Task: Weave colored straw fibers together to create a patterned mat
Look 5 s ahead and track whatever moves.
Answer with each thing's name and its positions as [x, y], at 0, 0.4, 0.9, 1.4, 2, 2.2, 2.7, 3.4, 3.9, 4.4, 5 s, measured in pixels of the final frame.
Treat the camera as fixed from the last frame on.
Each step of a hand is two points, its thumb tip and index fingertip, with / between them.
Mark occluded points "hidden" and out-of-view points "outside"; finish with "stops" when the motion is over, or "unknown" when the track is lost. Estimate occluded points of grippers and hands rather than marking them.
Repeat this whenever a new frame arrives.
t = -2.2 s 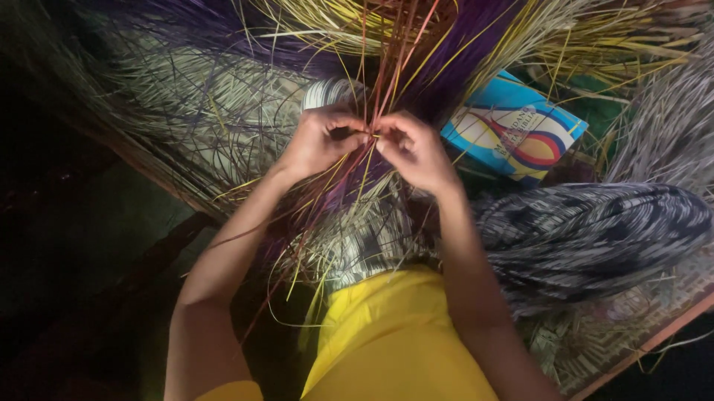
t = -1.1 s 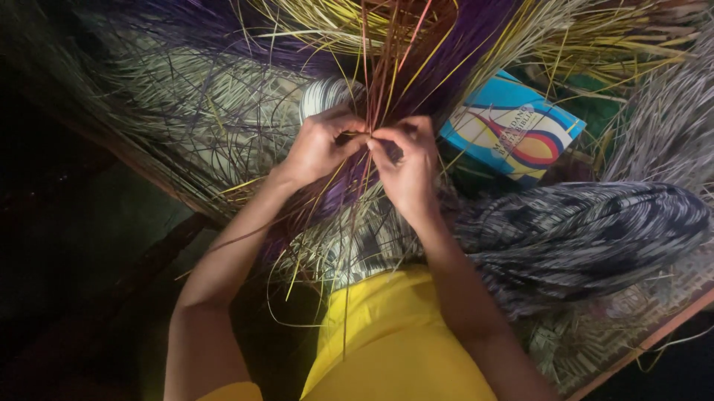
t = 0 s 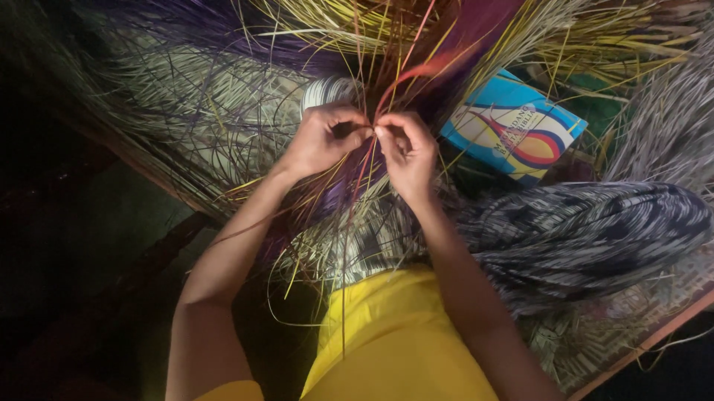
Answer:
left hand: [370, 135]/[369, 133] [368, 134]/[370, 128] [368, 132]/[370, 129] [368, 131]/[367, 130] [372, 130]/[369, 128] [373, 135]/[371, 132] [370, 119]/[363, 128] [379, 138]/[368, 118] [375, 136]/[346, 127] [376, 139]/[363, 123] [381, 142]/[339, 100]
right hand: [379, 127]/[381, 121] [374, 136]/[377, 129] [372, 129]/[376, 118] [377, 129]/[375, 124] [372, 139]/[360, 131] [374, 125]/[369, 115] [358, 159]/[360, 149] [389, 133]/[389, 119] [378, 123]/[379, 118] [377, 125]/[377, 117] [389, 136]/[390, 126]

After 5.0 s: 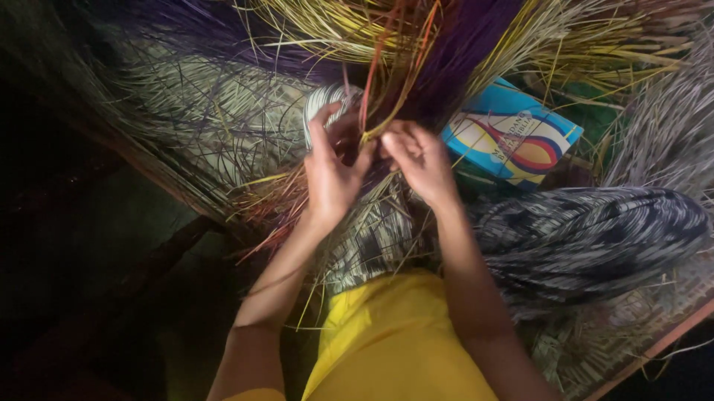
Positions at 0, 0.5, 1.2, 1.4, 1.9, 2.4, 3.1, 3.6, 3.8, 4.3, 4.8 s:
bunch of interwoven red and yellow straw: [368, 136] [384, 144] [381, 140] [379, 139] [377, 140] [377, 130] [371, 135] [371, 140] stops
left hand: [377, 143]/[337, 103] [382, 157]/[373, 150] [374, 154]/[368, 152] [393, 161]/[359, 130] [353, 154]/[356, 128] [326, 199]/[327, 152] [372, 145]/[359, 150] [376, 154]/[342, 111] [369, 150]/[338, 117] [362, 146]/[343, 117] [380, 150]/[338, 101]
right hand: [386, 139]/[386, 130] [382, 125]/[384, 89] [380, 87]/[386, 90] [387, 79]/[384, 110] [405, 63]/[394, 92] [421, 50]/[407, 77] [424, 56]/[423, 62] [379, 155]/[374, 150] [369, 149]/[371, 129] [372, 142]/[371, 129] [395, 141]/[395, 132]

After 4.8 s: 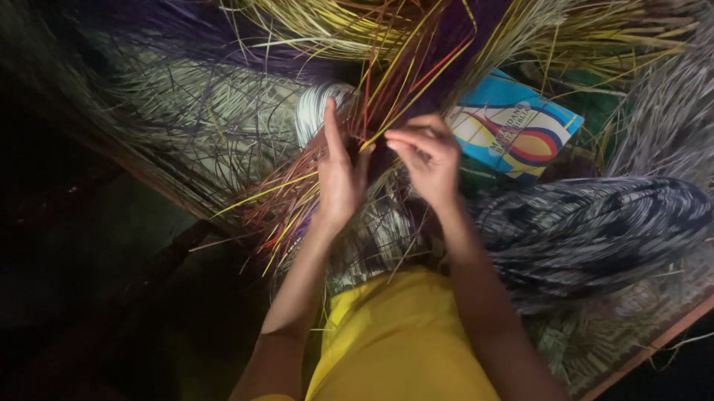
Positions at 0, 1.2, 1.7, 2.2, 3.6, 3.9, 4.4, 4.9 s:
single yellow straw strand: hidden hidden hidden [447, 168] [388, 138] [391, 140] [395, 170] [361, 116]
left hand: [375, 150]/[330, 102] [374, 152]/[335, 109] [433, 179]/[440, 177] [440, 174]/[436, 170] [314, 158]/[345, 138] [334, 175]/[352, 176] [386, 178]/[393, 185] [377, 175]/[368, 152]
right hand: [389, 141]/[388, 132] [453, 137]/[455, 129] [440, 161]/[434, 157] [458, 161]/[453, 160] [431, 140]/[425, 142] [433, 141]/[432, 138] [412, 155]/[398, 162] [385, 126]/[380, 123]

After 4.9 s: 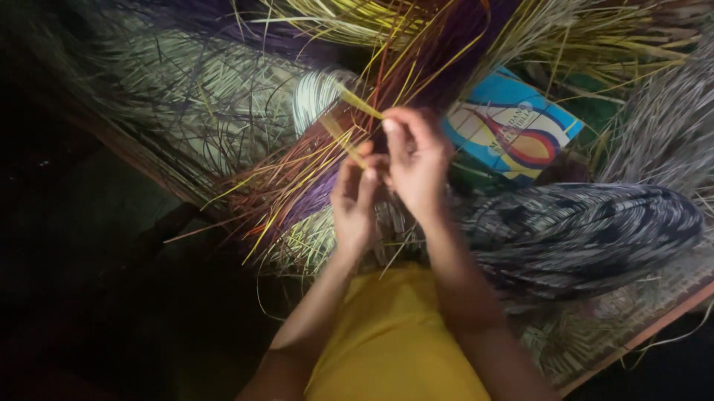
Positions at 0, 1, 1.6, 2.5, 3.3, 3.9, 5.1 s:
bunch of interwoven red and yellow straw: [360, 129] [361, 126] [360, 132] [369, 124] stops
single yellow straw strand: [366, 108] [355, 120] [360, 134] hidden hidden hidden hidden
left hand: [378, 171]/[369, 146] [350, 126]/[358, 107] [354, 131]/[359, 127] [371, 121]/[361, 135] [379, 123]/[367, 131] [361, 121]/[373, 118] [358, 122]/[361, 120]
right hand: [390, 120]/[385, 117] [370, 134]/[369, 127] [371, 143]/[366, 138] [367, 137]/[371, 127] [366, 132]/[368, 124] [378, 123]/[379, 119] [378, 127]/[362, 133]

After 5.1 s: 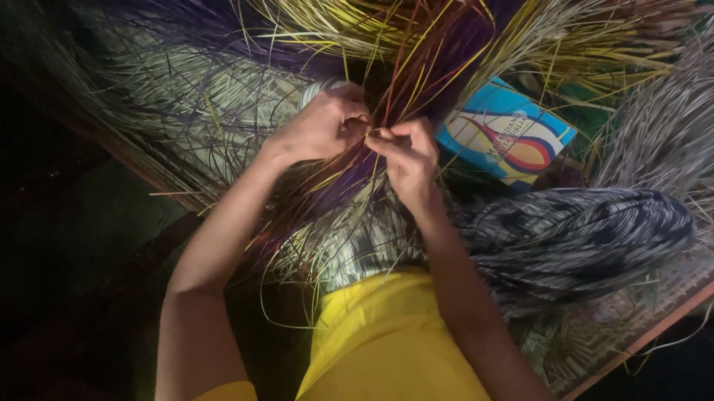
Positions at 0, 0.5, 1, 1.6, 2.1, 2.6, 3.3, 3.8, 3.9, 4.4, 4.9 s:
left hand: [363, 130]/[366, 128] [376, 131]/[374, 132] [370, 131]/[376, 127] [373, 133]/[378, 127] [377, 134]/[374, 134] [377, 137]/[373, 134] [375, 135]/[379, 132] [377, 134]/[379, 125] [378, 133]/[380, 125] [366, 139]/[372, 133] [370, 127]/[371, 126]
right hand: [383, 134]/[367, 139] [387, 133]/[386, 126] [377, 141]/[385, 127] [372, 140]/[378, 133] [385, 129]/[387, 129] [382, 138]/[384, 128] [388, 136]/[387, 129] [386, 130]/[389, 122] [386, 129]/[390, 122] [384, 127]/[386, 119] [383, 133]/[369, 137]

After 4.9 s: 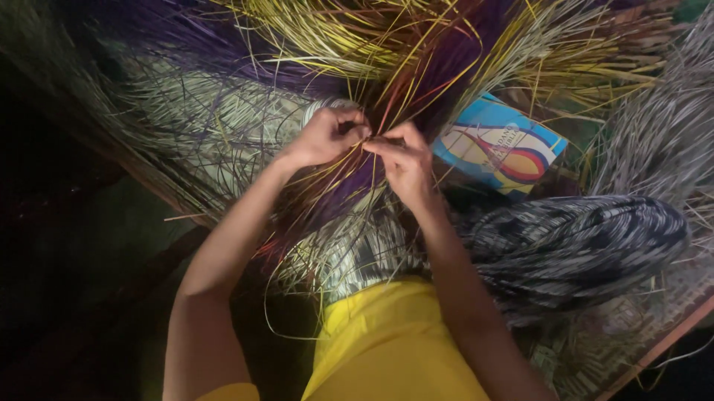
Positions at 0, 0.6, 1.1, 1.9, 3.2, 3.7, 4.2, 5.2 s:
left hand: [365, 138]/[366, 137] [370, 136]/[370, 132] [376, 138]/[374, 135] [370, 133]/[369, 141] [372, 140]/[373, 135] [375, 141]/[371, 110] [365, 145]/[350, 134] [379, 160]/[357, 140]
right hand: [377, 143]/[364, 146] [381, 137]/[371, 134] [381, 137]/[382, 135] [374, 143]/[372, 142] [379, 134]/[386, 129] [373, 140]/[373, 136] stops

